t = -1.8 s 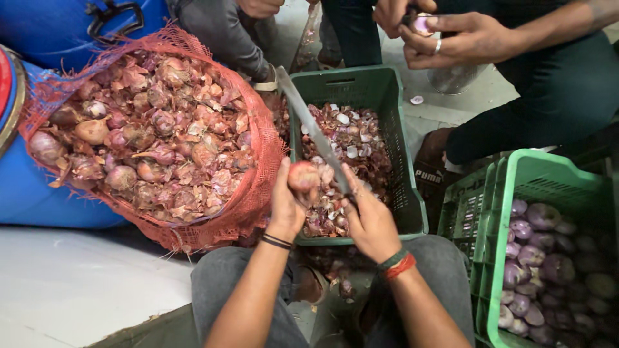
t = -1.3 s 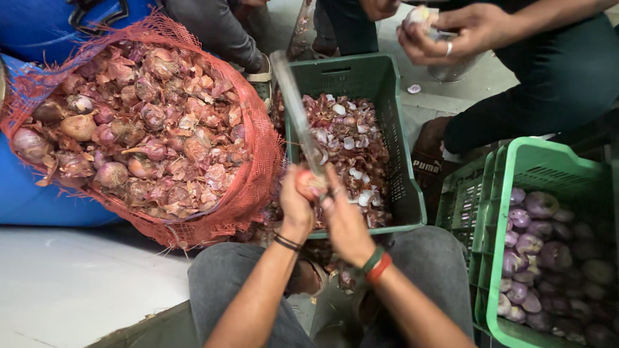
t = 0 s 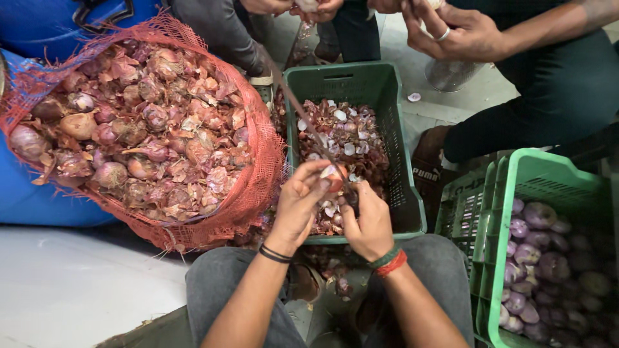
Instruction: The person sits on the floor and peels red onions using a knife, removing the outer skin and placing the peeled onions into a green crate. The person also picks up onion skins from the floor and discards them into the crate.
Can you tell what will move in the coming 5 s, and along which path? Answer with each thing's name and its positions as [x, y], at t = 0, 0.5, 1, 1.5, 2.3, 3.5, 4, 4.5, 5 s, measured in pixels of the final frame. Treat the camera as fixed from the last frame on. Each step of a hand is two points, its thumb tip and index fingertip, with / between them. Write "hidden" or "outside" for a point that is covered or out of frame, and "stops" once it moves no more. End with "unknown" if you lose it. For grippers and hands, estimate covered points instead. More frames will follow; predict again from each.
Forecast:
long knife with dark handle: [308, 124] [298, 129] [303, 129] [365, 116] [381, 115] [338, 118] [351, 119] [367, 121] [344, 117]
small red onion: [332, 178] [327, 183] [334, 194] [337, 184] [340, 191] [327, 183] [335, 188] [342, 191] [328, 177]
left hand: [325, 180]/[324, 165] [337, 192]/[330, 168] [342, 209]/[341, 179] [338, 195]/[340, 169] [342, 203]/[344, 175] [332, 191]/[328, 168] [339, 200]/[336, 170] [347, 203]/[343, 178] [324, 181]/[323, 165]
right hand: [345, 202]/[349, 191] [345, 199]/[351, 182] [349, 211]/[353, 184] [354, 198]/[360, 183] [361, 188]/[360, 182] [345, 194]/[356, 178] [355, 198]/[358, 177] [355, 191]/[364, 182] [361, 190]/[360, 190]

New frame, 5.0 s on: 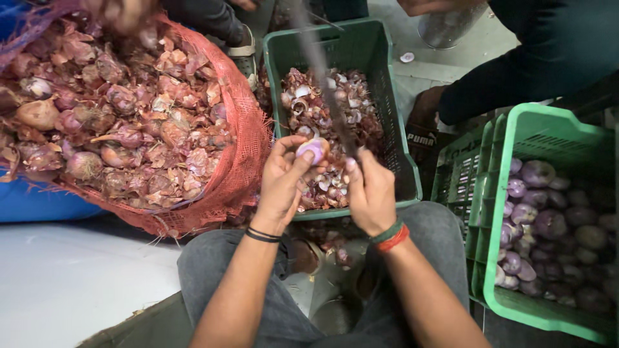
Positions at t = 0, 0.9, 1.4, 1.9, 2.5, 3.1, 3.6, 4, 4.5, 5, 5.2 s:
long knife with dark handle: [324, 82] [312, 85] [339, 80] [382, 89] [290, 85] [341, 82] [290, 97] [319, 91] [323, 84] [342, 82] [320, 86]
small red onion: [312, 151] [323, 169] [323, 160] [331, 166] [318, 155] [328, 165] [321, 176] [311, 156] [325, 165] [323, 172] [321, 168]
left hand: [309, 155]/[307, 138] [318, 169]/[330, 154] [328, 172]/[326, 147] [331, 177]/[331, 153] [323, 164]/[306, 151] [325, 177]/[323, 153] [316, 184]/[326, 162] [312, 166]/[312, 141] [329, 172]/[320, 156] [320, 180]/[323, 157] [318, 178]/[323, 152]
right hand: [347, 162]/[346, 163] [346, 164]/[350, 156] [338, 165]/[343, 155] [350, 163]/[350, 145] [341, 159]/[346, 164] [353, 155]/[361, 151] [342, 185]/[338, 171] [345, 164]/[348, 157] [347, 150]/[348, 155] [346, 163]/[353, 162] [341, 164]/[349, 150]

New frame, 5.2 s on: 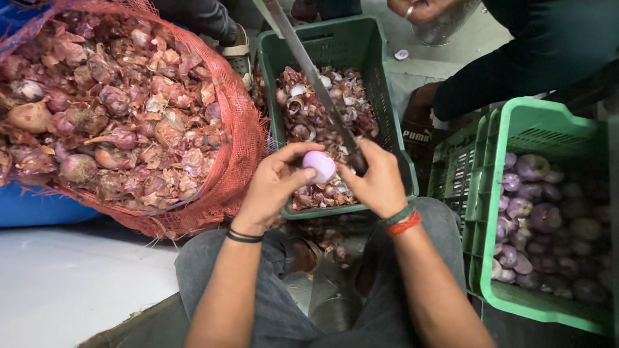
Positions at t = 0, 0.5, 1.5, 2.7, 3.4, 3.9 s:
long knife with dark handle: [316, 84] [326, 84] [287, 91] [293, 132] [282, 147] [299, 129]
round unpeeled red onion: [78, 168] [78, 168] [78, 168] [78, 168] [26, 174] [198, 135]
left hand: [316, 176]/[320, 151] [312, 175]/[311, 150] [320, 178]/[314, 161] [417, 181]/[406, 143] [45, 151]/outside [167, 132]/[190, 128]
right hand: [339, 162]/[347, 148] [341, 166]/[347, 157] [337, 173]/[345, 165] [316, 174]/[327, 169] [312, 190]/[318, 159] [319, 179]/[321, 168]

